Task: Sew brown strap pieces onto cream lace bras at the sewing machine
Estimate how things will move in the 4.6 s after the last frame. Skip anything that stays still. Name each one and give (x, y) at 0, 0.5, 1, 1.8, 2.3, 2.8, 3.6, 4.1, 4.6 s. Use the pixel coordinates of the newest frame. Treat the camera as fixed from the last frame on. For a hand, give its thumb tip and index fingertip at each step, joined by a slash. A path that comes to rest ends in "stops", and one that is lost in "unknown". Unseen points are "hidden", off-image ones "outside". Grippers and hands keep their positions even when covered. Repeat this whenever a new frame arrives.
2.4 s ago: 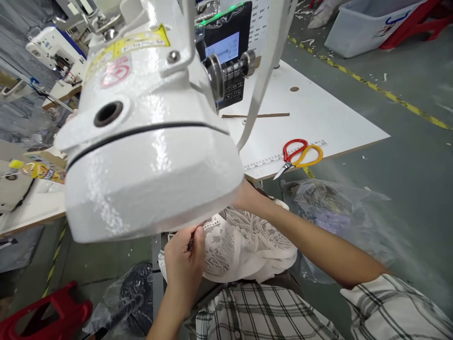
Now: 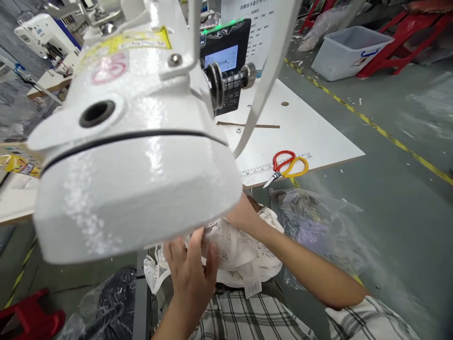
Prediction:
cream lace bra: (234, 253) (225, 253) (219, 251) (255, 285) (246, 289) (235, 302) outside outside (247, 258)
brown strap piece: hidden hidden hidden (209, 250) (217, 297) (193, 297) (179, 276) hidden hidden
left hand: (210, 242)/(203, 224) (191, 231)/(191, 224) (184, 231)/(189, 229) (206, 256)/(219, 250) (165, 302)/outside (143, 282)/(160, 310) (158, 232)/(174, 238) unknown
right hand: (213, 195)/(208, 189) (212, 222)/(216, 216) (213, 226)/(218, 218) (239, 258)/(229, 252) (258, 265)/(253, 277) (227, 295)/(217, 283) outside/(193, 321) (240, 335)/(207, 270) unknown

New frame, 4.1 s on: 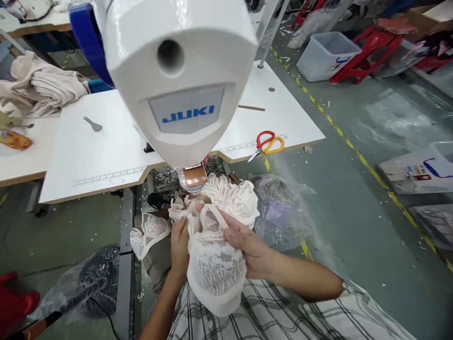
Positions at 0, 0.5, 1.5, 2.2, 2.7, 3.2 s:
cream lace bra: (216, 264) (229, 213) (209, 218) hidden hidden hidden
cream lace bra: (149, 234) (149, 234) (149, 231) (276, 211) (250, 195) (241, 194)
brown strap piece: hidden hidden hidden hidden (210, 97) (251, 135)

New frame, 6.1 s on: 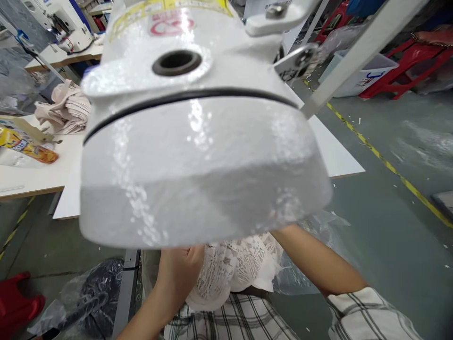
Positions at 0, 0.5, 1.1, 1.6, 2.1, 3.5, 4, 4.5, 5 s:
cream lace bra: (226, 269) (229, 266) (235, 256) (235, 256) (235, 260) (229, 256) (229, 255) (235, 254) (235, 255)
left hand: (201, 229)/(208, 215) (203, 228)/(208, 217) (205, 231)/(209, 223) (197, 232)/(201, 223) (193, 231)/(194, 219) (195, 226)/(200, 215) (193, 227)/(200, 215) (196, 226)/(201, 214) (194, 225)/(200, 217)

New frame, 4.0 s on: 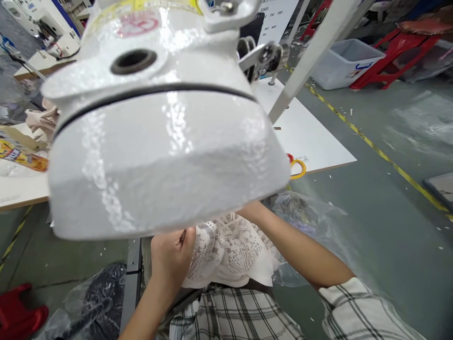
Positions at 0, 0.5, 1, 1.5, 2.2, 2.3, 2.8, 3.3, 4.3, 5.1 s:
cream lace bra: (226, 251) (232, 250) (232, 251) (230, 252) (225, 265) (229, 271) (222, 310) (220, 317) (223, 306) (220, 305)
brown strap piece: hidden hidden hidden hidden hidden (216, 214) (249, 306) (249, 318) (203, 261) (198, 256)
left hand: (190, 225)/(197, 213) (193, 224)/(197, 213) (191, 224)/(196, 216) (187, 224)/(190, 214) (188, 233)/(188, 226) (199, 243)/(195, 231) (213, 290)/(213, 289) (211, 302)/(209, 303) (208, 278)/(211, 291) (201, 274)/(206, 287)

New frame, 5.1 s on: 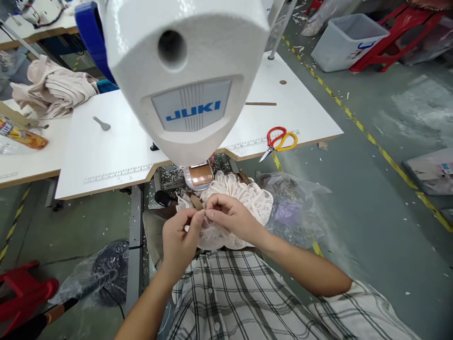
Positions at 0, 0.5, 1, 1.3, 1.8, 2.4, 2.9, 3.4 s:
cream lace bra: hidden hidden (206, 234) (262, 247) (211, 221) (213, 226) (220, 253) (217, 248)
brown strap piece: (259, 104) (259, 104) (259, 104) (259, 104) (256, 84) (248, 128) (233, 206) (220, 197)
left hand: (200, 214)/(204, 225) (192, 214)/(199, 220) (142, 214)/(144, 208) (202, 225)/(192, 201) (207, 201)/(208, 200) (216, 216)/(217, 222) (224, 220)/(210, 235) (218, 218)/(204, 233)
right hand: (207, 213)/(210, 215) (239, 224)/(235, 207) (278, 225)/(274, 228) (232, 235)/(231, 234) (231, 89)/(233, 83) (270, 89)/(268, 114) (245, 159)/(247, 169) (216, 206)/(209, 212)

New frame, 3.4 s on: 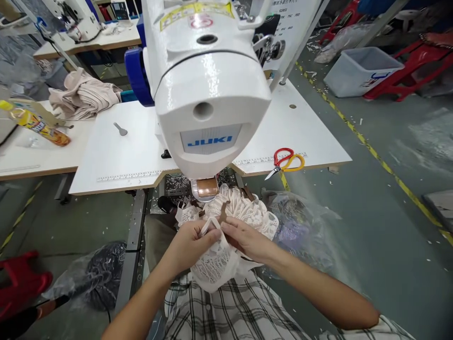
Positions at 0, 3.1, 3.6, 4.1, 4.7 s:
cream lace bra: (216, 260) (227, 211) (229, 210) (226, 212) (230, 215)
left hand: (220, 230)/(205, 243) (205, 190)/(208, 185) (204, 192)/(209, 187) (201, 194)/(206, 188) (201, 196)/(204, 188)

